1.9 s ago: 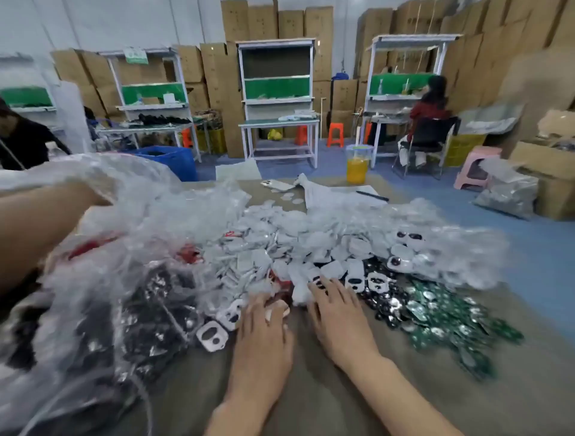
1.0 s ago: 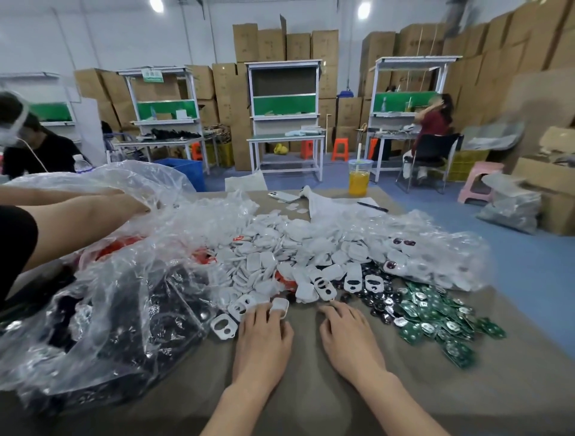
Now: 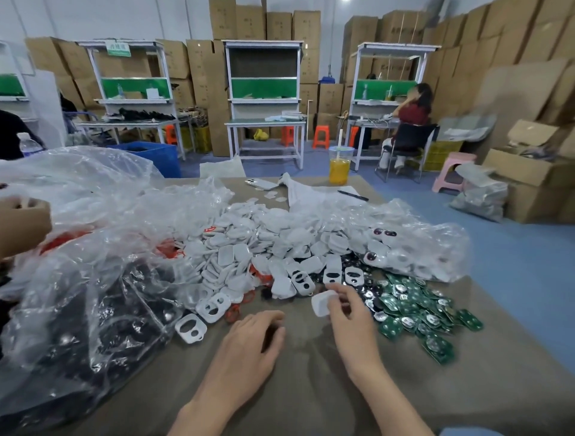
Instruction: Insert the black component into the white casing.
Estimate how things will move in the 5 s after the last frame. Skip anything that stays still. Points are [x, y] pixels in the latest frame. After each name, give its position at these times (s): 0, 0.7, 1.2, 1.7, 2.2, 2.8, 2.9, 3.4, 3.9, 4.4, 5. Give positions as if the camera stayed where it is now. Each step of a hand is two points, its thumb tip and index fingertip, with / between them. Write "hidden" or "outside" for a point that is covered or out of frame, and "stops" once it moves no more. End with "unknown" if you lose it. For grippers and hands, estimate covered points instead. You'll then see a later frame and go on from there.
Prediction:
white casing with two holes: [332, 271] [332, 271] [321, 275] [310, 271] [309, 274] [311, 272] stops
white solid back cover: [323, 303] [264, 306] [293, 274] [294, 265] stops
left hand: [283, 330]/[286, 316] [250, 316]/[254, 303] [273, 295]/[277, 277] [264, 290]/[266, 281] [266, 288]/[261, 288] [297, 276]/[295, 266] [298, 274]/[295, 262] [299, 272]/[298, 261] [296, 277]/[301, 270] [292, 272]/[296, 277] [287, 270]/[281, 278]
right hand: [331, 297]/[322, 288] [299, 302]/[297, 284] [308, 276]/[312, 266] [315, 271]/[306, 266] [304, 278]/[301, 269] [305, 267]/[300, 266] [302, 270]/[299, 267] [302, 272]/[303, 266] [301, 270]/[296, 268] [297, 274]/[297, 269] [295, 270]/[296, 269]

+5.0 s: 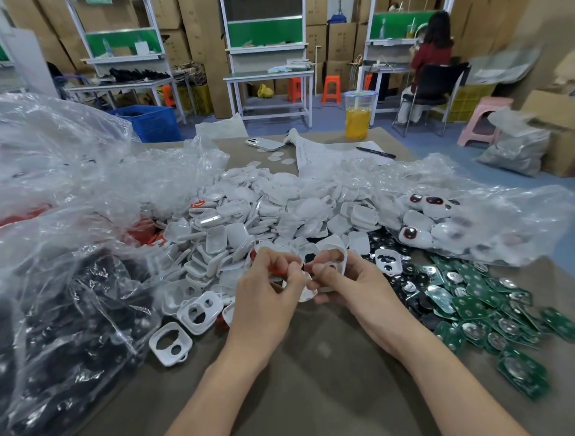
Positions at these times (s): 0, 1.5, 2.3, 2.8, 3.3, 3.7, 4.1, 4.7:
white casing with two holes: [332, 261] [316, 265] [314, 269] [316, 271] [316, 272] [316, 272] [316, 273] [318, 277]
left hand: [297, 265]/[290, 275] [314, 269]/[316, 256] stops
right hand: [309, 264]/[311, 263] [317, 268]/[314, 248] [316, 270]/[311, 251] [318, 265]/[311, 251] [322, 265]/[311, 251] stops

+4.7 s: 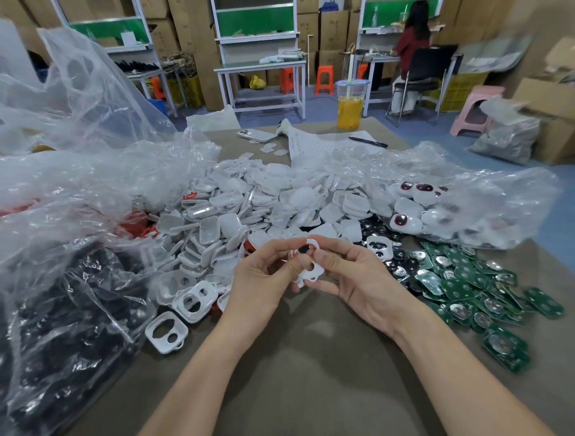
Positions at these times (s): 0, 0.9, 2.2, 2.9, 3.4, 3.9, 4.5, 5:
white casing with two holes: [310, 263] [306, 266] [303, 265] [302, 258] [303, 258] [303, 260] [307, 267] [330, 252]
left hand: [308, 255]/[307, 240] [300, 252]/[306, 247] [290, 255]/[300, 252] [300, 259]/[301, 238] [297, 259]/[299, 240] [301, 250]/[306, 244] [307, 250]/[306, 254] [277, 260]/[284, 260]
right hand: [315, 254]/[303, 241] [312, 257]/[298, 246] [311, 257]/[300, 244] [306, 260]/[304, 243] [305, 262]/[303, 245] [306, 255]/[301, 246] [306, 254]/[298, 245] [329, 240]/[319, 232]

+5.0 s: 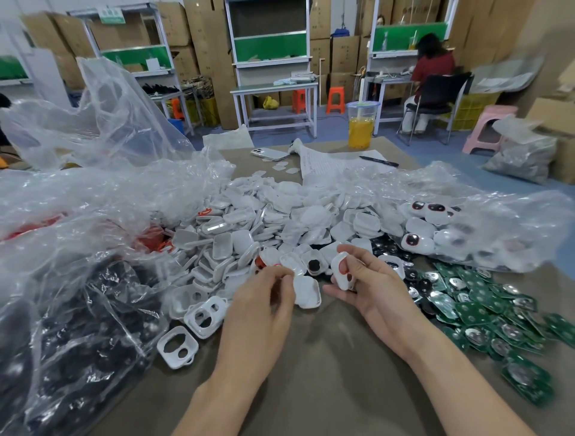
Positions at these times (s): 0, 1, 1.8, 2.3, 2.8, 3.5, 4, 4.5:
white casing with two holes: [342, 271] [330, 254] [391, 235] [384, 238] [365, 237] [344, 241] [348, 240] [355, 244]
black oval component: hidden hidden hidden hidden [314, 253] [311, 237] [319, 245] [324, 241]
left hand: [289, 277]/[296, 278] [227, 233]/[231, 228] [348, 293]/[338, 289] [329, 283]/[322, 281] [312, 283]/[310, 280] [306, 244]/[311, 231] [317, 255]/[322, 243] [319, 246]/[322, 234]
right hand: [341, 259]/[331, 251] [323, 246]/[319, 231] [393, 217]/[395, 208] [387, 220]/[389, 212] [359, 234]/[363, 213] [340, 244]/[341, 218] [342, 233]/[334, 225] [350, 228]/[331, 229]

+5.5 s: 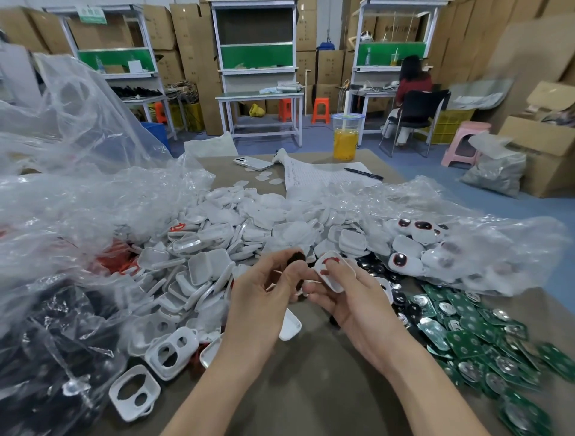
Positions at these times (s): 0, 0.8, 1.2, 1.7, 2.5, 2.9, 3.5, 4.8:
white casing with two holes: [333, 271] [309, 272] [305, 270] [303, 273] [358, 264] [364, 265] [363, 261] [377, 264]
black oval component: [296, 259] [310, 268] [305, 265] [303, 267] [360, 256] [364, 257] [364, 253] [379, 257]
left hand: [302, 260]/[303, 254] [305, 270]/[302, 266] [306, 263]/[294, 252] [301, 264]/[300, 261] [292, 265]/[299, 255] [322, 305]/[323, 298] [342, 323]/[342, 305] [332, 316]/[329, 305]
right hand: [323, 261]/[314, 268] [307, 275]/[306, 260] [307, 272]/[306, 260] [305, 276]/[305, 263] [356, 256]/[362, 253] [364, 257]/[366, 246] [362, 252]/[364, 245] [380, 257]/[377, 248]

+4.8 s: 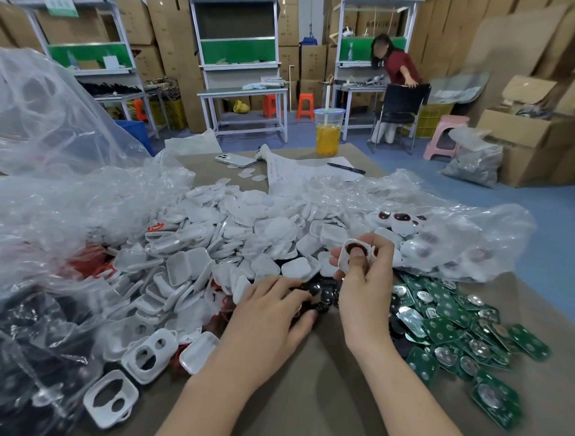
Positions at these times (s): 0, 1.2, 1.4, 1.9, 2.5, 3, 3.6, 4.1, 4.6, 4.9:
white casing with two holes: [355, 256] [346, 253] [344, 254] [307, 275] [308, 271] [304, 269] [299, 270] [287, 280] [290, 277] [295, 272]
black oval component: [357, 249] [349, 246] [348, 247] [307, 266] hidden hidden hidden hidden hidden hidden
white solid back cover: [199, 352] [199, 352] [199, 352] [245, 333] [273, 350] stops
left hand: [313, 310]/[310, 299] [304, 306]/[308, 298] [295, 300]/[303, 290] [240, 355]/[243, 339] [261, 327]/[258, 330] [270, 256]/[274, 253] [263, 268]/[273, 258] [263, 263]/[271, 259] [252, 262]/[257, 260] [280, 272]/[283, 270]
right hand: [358, 249]/[355, 240] [348, 244]/[352, 239] [342, 243]/[351, 238] [298, 262]/[295, 255] [307, 255]/[311, 253] [308, 256]/[310, 255] [303, 257]/[296, 251] [288, 267]/[282, 263] [292, 265]/[283, 261] [297, 261]/[294, 256]

